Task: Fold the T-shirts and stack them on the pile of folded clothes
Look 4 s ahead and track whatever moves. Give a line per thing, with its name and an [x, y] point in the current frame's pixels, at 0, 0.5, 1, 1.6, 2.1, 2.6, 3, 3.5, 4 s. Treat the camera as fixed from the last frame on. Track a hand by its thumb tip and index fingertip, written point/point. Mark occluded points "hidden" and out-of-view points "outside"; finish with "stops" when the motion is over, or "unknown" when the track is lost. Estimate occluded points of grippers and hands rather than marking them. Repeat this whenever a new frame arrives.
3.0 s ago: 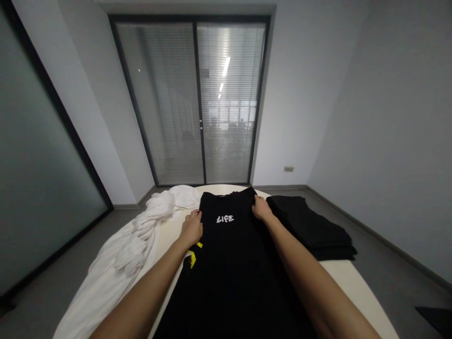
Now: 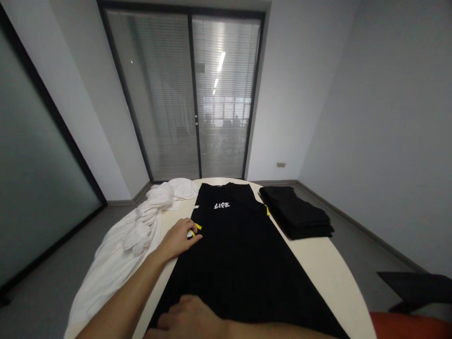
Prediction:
left hand: [200, 235]/[196, 235] [198, 227]/[204, 226] [197, 235]/[202, 237] [205, 233]/[208, 235] [209, 231]/[213, 232] [212, 232]/[214, 233] [216, 239]/[220, 241] [211, 240]/[214, 234] [211, 242]/[212, 227]
right hand: outside [186, 334]/[179, 321] outside outside outside outside/[222, 338] outside [222, 298]/[227, 297] [210, 206]/[215, 210]

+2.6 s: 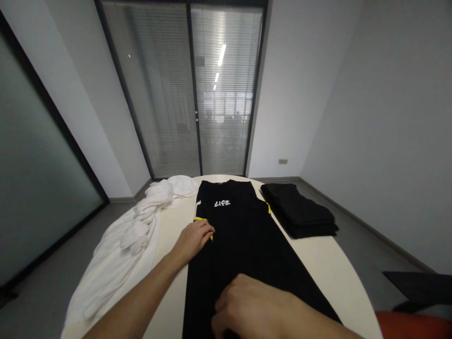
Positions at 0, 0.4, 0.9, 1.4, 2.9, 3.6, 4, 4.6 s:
left hand: [211, 231]/[214, 232] [215, 239]/[220, 241] [210, 240]/[213, 233] [211, 242]/[212, 226] [212, 261]/[219, 262] [224, 267]/[230, 243] [230, 290]/[234, 252] [222, 249]/[219, 227]
right hand: outside outside [220, 303]/[226, 302] [209, 204]/[215, 208] [215, 212]/[214, 200] [222, 221]/[221, 216] [224, 229]/[222, 225] [217, 199]/[218, 197]

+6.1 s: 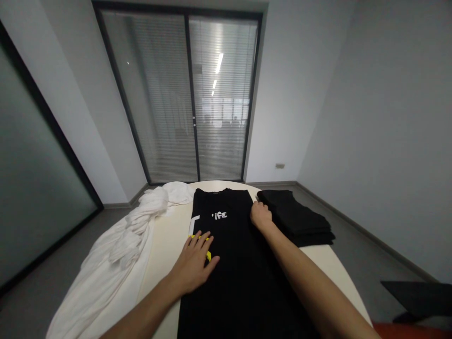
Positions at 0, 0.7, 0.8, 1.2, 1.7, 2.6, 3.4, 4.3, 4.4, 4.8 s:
black T-shirt with yellow and white print: [230, 258] [229, 259] [228, 259] [223, 258] [224, 259] [222, 263] [222, 259] [218, 250] [215, 250] [214, 251]
left hand: [218, 258]/[214, 238] [216, 245]/[216, 234] stops
right hand: [254, 209]/[255, 206] [252, 211]/[247, 201] [247, 210]/[242, 199] [229, 219]/[224, 207] [230, 223]/[237, 227] [263, 316]/[244, 274] [253, 283]/[231, 272] [242, 262]/[232, 254] [247, 270]/[241, 266] [259, 305]/[263, 290]

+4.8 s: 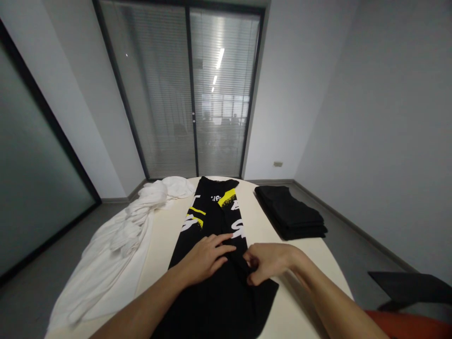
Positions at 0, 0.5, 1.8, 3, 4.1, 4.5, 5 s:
left hand: [224, 259]/[235, 250] [224, 256]/[227, 256] [211, 253]/[218, 253] [199, 261]/[205, 256] [199, 260]/[204, 254] [199, 259]/[203, 254] [196, 249]/[189, 252]
right hand: [253, 287]/[257, 274] [266, 323]/[254, 278] outside/[236, 319] [216, 265]/[210, 267] [208, 317]/[203, 319] outside/[203, 319] outside

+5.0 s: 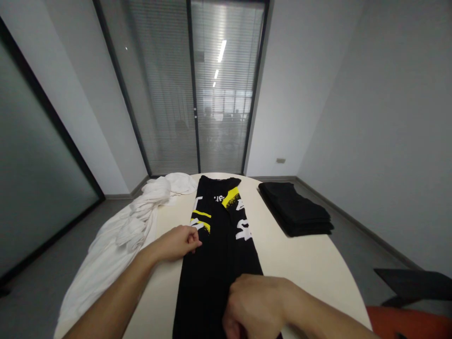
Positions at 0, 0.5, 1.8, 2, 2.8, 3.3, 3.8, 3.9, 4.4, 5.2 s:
black T-shirt with yellow and white print: [221, 241] [225, 257] [227, 257] [227, 257] [226, 255] [228, 249] [227, 249] [226, 249] [226, 252] [226, 253]
left hand: [202, 245]/[195, 248] [209, 237]/[212, 232] [214, 247]/[220, 230] [214, 247]/[221, 230] [223, 253]/[235, 233] [223, 252]/[236, 230] [223, 253]/[234, 230] [223, 253]/[233, 230] [221, 247]/[229, 232] [213, 249]/[221, 254]

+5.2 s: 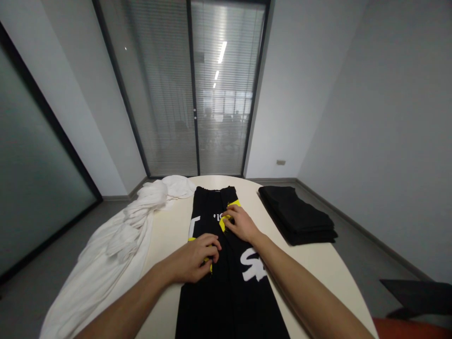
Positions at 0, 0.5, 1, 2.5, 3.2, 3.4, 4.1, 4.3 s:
left hand: [208, 263]/[217, 268] [212, 262]/[218, 265] [202, 233]/[207, 225] [208, 243]/[212, 230] [210, 248]/[212, 230] stops
right hand: [224, 219]/[222, 216] [225, 216]/[222, 216] [217, 217]/[217, 220] [215, 264]/[221, 257] [228, 299]/[216, 286] [237, 276]/[223, 279] [236, 268]/[219, 272] [232, 267]/[216, 258]

